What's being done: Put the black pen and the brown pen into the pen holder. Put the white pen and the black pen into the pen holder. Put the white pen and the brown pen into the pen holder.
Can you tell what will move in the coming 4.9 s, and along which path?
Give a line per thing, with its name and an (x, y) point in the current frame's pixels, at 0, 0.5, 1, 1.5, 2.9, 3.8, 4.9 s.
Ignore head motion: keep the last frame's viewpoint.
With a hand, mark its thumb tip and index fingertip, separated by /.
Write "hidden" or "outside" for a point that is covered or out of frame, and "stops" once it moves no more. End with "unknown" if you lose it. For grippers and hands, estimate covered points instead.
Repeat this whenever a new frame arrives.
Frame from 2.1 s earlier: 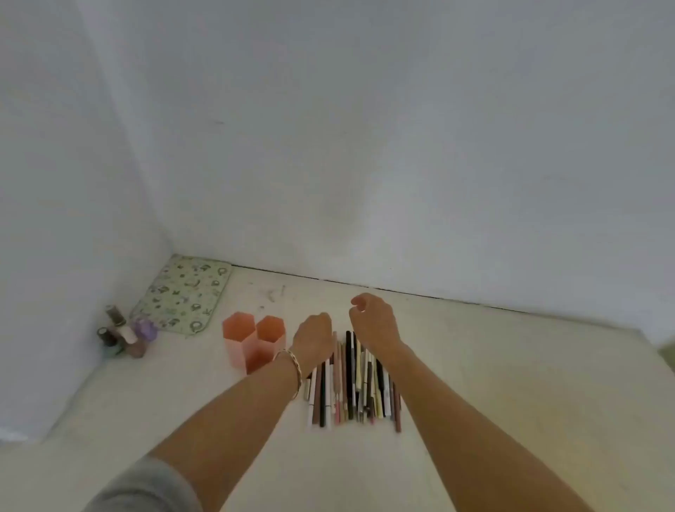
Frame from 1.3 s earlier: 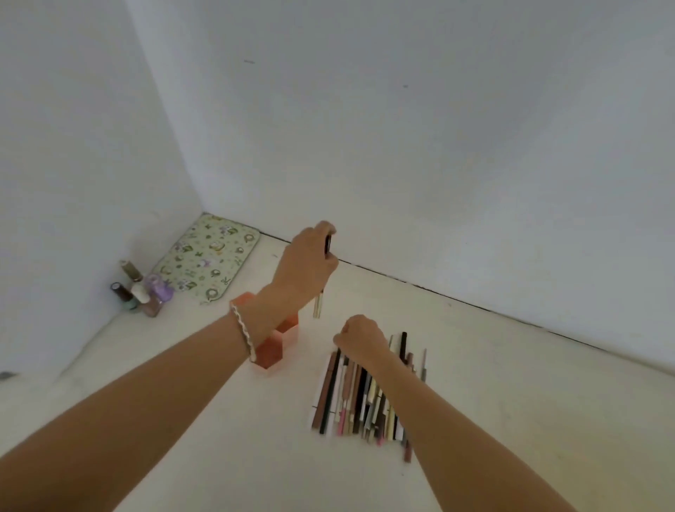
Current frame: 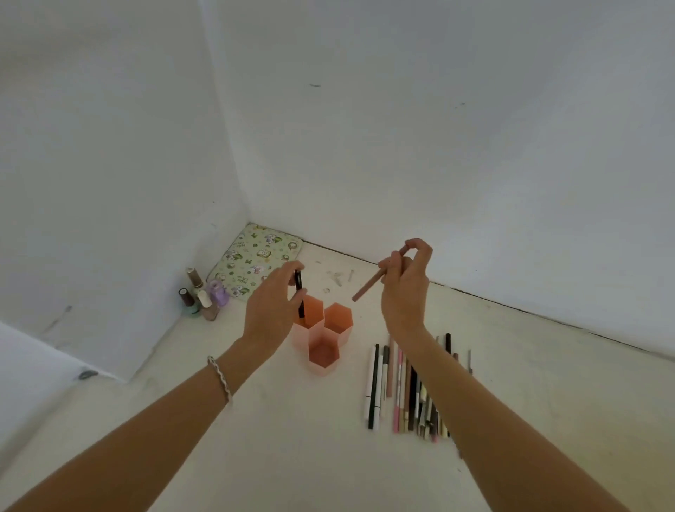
black pen with pale green end: (299, 295) (299, 312) stops
brown pen: (380, 274) (315, 314) hidden hidden hidden hidden hidden
white pen: (369, 382) (369, 382) (369, 382) (382, 321) hidden hidden hidden
slim black pen: (373, 386) (373, 386) (373, 386) (373, 386) (321, 300) (320, 306) (320, 306)
white pen: (379, 391) (379, 391) (379, 391) (379, 391) (379, 391) (376, 405) (299, 278)
light brown pen: (390, 367) (390, 367) (390, 367) (390, 367) (390, 367) (390, 367) (383, 273)
left hand: (303, 291)/(303, 270) (274, 263)/(285, 249) (378, 351)/(377, 339) (383, 333)/(381, 305) (269, 256)/(280, 241) (390, 351)/(390, 345) (305, 282)/(306, 270)
right hand: (401, 255)/(403, 246) (324, 285)/(324, 290) (417, 292)/(408, 298) (409, 314)/(399, 320) (333, 277)/(328, 271) (423, 304)/(414, 298) (399, 238)/(400, 232)

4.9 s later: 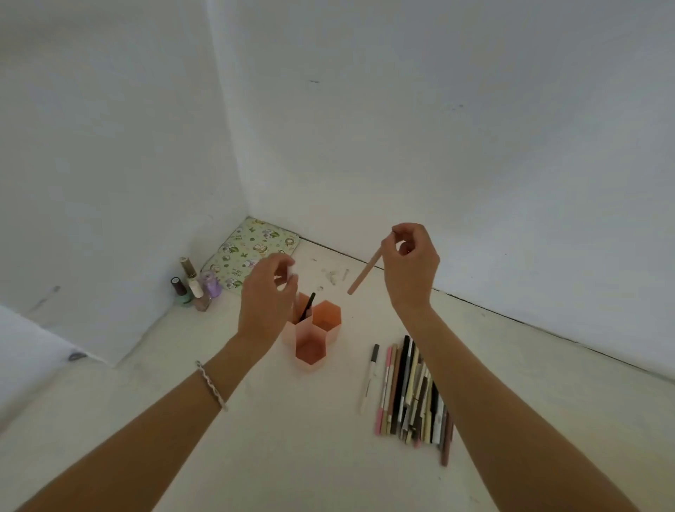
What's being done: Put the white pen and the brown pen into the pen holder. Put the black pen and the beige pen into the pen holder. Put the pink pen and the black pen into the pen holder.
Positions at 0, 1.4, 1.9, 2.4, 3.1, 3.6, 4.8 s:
white pen with black cap: (369, 377) (390, 305) (382, 292) (336, 263) hidden hidden hidden
beige pen: (388, 394) (388, 394) (388, 394) (405, 306) (324, 270) hidden hidden
pink pen: (384, 391) (384, 391) (384, 391) (384, 391) (384, 391) (384, 391) (371, 291)
black pen with white lettering: (401, 378) (401, 378) (401, 378) (401, 378) (401, 378) (401, 378) (391, 367)
left hand: (294, 278)/(296, 266) (388, 316)/(391, 278) (379, 300)/(384, 266) (337, 253)/(338, 227) (255, 250)/(266, 245) (354, 311)/(363, 305) (367, 267)/(371, 244)
right hand: (391, 238)/(392, 232) (411, 338)/(410, 340) (394, 337)/(397, 342) (415, 278)/(415, 283) (359, 236)/(355, 231) (382, 286)/(377, 272) (396, 337)/(396, 327)

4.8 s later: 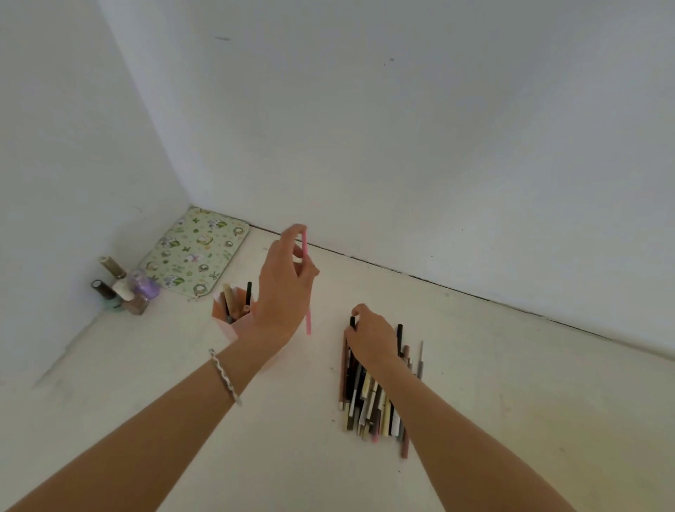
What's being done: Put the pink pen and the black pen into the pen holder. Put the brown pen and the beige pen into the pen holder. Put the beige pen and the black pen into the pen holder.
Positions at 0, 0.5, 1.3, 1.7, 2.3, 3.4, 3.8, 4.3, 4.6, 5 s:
pink pen: (307, 281) (206, 258) (208, 294) (209, 309) stops
black pen with white lettering: (351, 357) (321, 265) (260, 288) (234, 298) (234, 298) hidden hidden hidden hidden hidden
slim brown pen: (343, 372) (343, 372) (343, 372) (339, 343) (333, 291) hidden hidden hidden hidden hidden
beige pen with gold end: hidden (346, 389) (346, 389) (346, 389) (351, 383) (221, 280) hidden hidden hidden hidden
cream pen: hidden hidden hidden hidden hidden hidden hidden (375, 346) (362, 341) (326, 282)
left hand: (307, 253)/(309, 228) (215, 248)/(206, 228) (285, 281)/(294, 271) (340, 350)/(338, 332) (336, 279)/(332, 241) (164, 245)/(180, 230) (264, 269)/(275, 255) (368, 370)/(359, 359) (355, 359)/(348, 353) (330, 303)/(326, 292)
right hand: (354, 325)/(354, 315) (343, 238)/(347, 226) (328, 289)/(320, 271) (375, 298)/(366, 291) (359, 330)/(351, 328) (261, 247)/(257, 236) (324, 272)/(311, 249) (409, 307)/(392, 303) (409, 313)/(391, 311) (385, 335)/(381, 347)

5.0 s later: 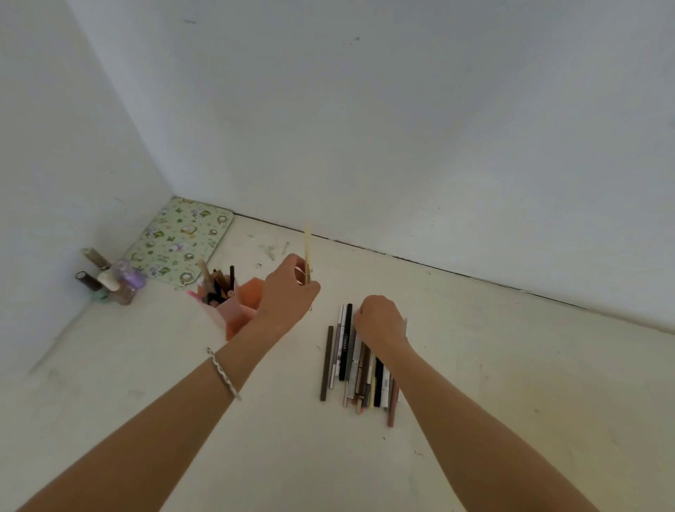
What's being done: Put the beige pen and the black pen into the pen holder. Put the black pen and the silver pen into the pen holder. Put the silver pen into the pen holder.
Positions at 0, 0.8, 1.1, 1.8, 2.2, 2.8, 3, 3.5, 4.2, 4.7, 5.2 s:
cream pen: (308, 264) (190, 210) (207, 259) hidden hidden hidden hidden hidden hidden hidden hidden
black pen: (346, 342) (322, 273) (262, 241) hidden hidden hidden hidden hidden hidden hidden hidden
dark olive-black pen: (327, 363) (327, 363) (327, 363) (327, 363) (327, 363) (303, 282) (288, 259) (161, 251) hidden hidden hidden
slim silver pen: (335, 357) (335, 357) (335, 357) (335, 357) (335, 357) (335, 357) (295, 365) (184, 243) hidden hidden hidden
thin silvery white pen: hidden (285, 335) (285, 335) (285, 335) (285, 335) (285, 335) (285, 335) (285, 335) (285, 335) (285, 335) (305, 329)
left hand: (313, 284)/(309, 274) (205, 227)/(166, 172) (211, 263)/(199, 228) (183, 249)/(194, 228) (310, 334)/(299, 307) (306, 271)/(299, 233) (296, 246)/(291, 213) (179, 233)/(168, 207) (167, 247)/(177, 232) (320, 321)/(330, 314) (340, 330)/(330, 310)
right hand: (369, 313)/(365, 325) (337, 245)/(348, 224) (296, 219)/(304, 204) (241, 275)/(237, 261) (343, 275)/(334, 259) (338, 297)/(330, 290) (314, 322)/(314, 299) (290, 237)/(304, 190) (231, 284)/(218, 261) (348, 273)/(336, 253) (376, 287)/(364, 277)

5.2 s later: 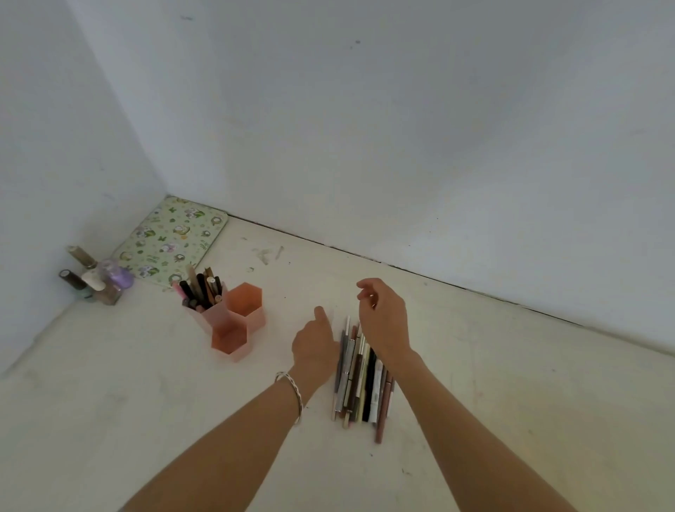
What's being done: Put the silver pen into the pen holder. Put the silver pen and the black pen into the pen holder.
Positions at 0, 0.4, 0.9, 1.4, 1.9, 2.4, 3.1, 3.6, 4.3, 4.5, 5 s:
thin silvery white pen: (301, 344) (307, 338) (91, 215) hidden hidden hidden hidden hidden hidden hidden hidden
gray and silver pen: (341, 359) (341, 359) (289, 280) (176, 242) hidden hidden hidden hidden hidden hidden hidden
slim dark gray pen with silver end: (336, 396) (336, 396) (336, 396) (336, 396) (336, 396) (336, 396) (293, 323) (305, 344) (156, 251) hidden hidden
thick silver pen: (345, 377) (345, 377) (345, 377) (345, 377) (345, 377) (345, 377) (345, 377) (333, 391) (296, 265) (259, 253) (199, 283)
left hand: (331, 339)/(322, 318) (319, 319)/(308, 273) (182, 227)/(153, 183) (158, 264)/(164, 249) (161, 283)/(162, 266) (272, 354)/(284, 320) (288, 346)/(305, 306) (304, 302)/(307, 257) (177, 254)/(170, 223) (160, 252)/(156, 227) (143, 251)/(149, 227)
right hand: (370, 297)/(357, 286) (350, 309)/(351, 301) (313, 228)/(309, 219) (268, 190)/(263, 176) (219, 281)/(213, 265) (343, 291)/(332, 276) (350, 310)/(342, 301) (341, 341)/(336, 346) (307, 250)/(308, 232) (272, 236)/(272, 215) (214, 294)/(195, 270)

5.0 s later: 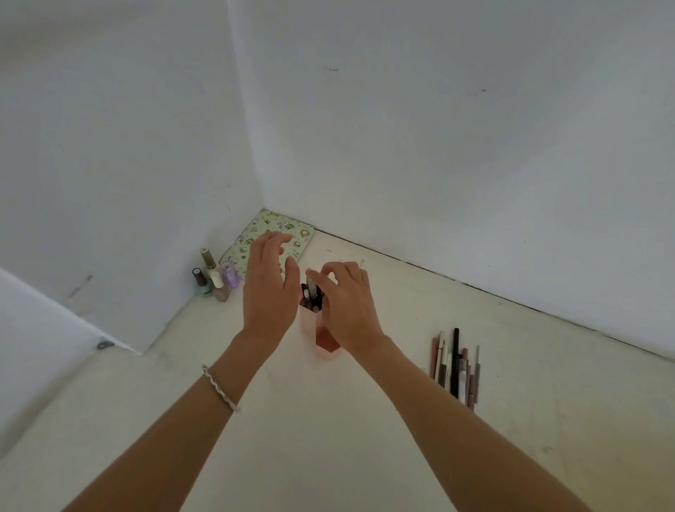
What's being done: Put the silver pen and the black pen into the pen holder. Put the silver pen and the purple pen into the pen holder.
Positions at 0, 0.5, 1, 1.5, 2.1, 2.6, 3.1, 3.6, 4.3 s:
silver and dark brown pen: hidden (450, 394) (451, 356) (453, 314) (426, 294) (442, 310) (438, 311) (327, 248) hidden
light purple pen: hidden hidden hidden hidden (425, 388) (416, 371) (421, 364) (426, 258) (328, 276)
left hand: (287, 257)/(290, 237) (407, 308)/(413, 294) (436, 374)/(431, 363) (429, 296)/(426, 291) (403, 281)/(396, 244) (421, 297)/(419, 260) (416, 296)/(414, 262) (319, 248)/(312, 218) (264, 250)/(271, 233)
right hand: (328, 297)/(315, 276) (452, 299)/(436, 269) (515, 339)/(493, 320) (453, 328)/(453, 335) (444, 334)/(440, 333) (443, 333)/(436, 333) (441, 325)/(434, 328) (467, 237)/(462, 229) (339, 252)/(329, 246)

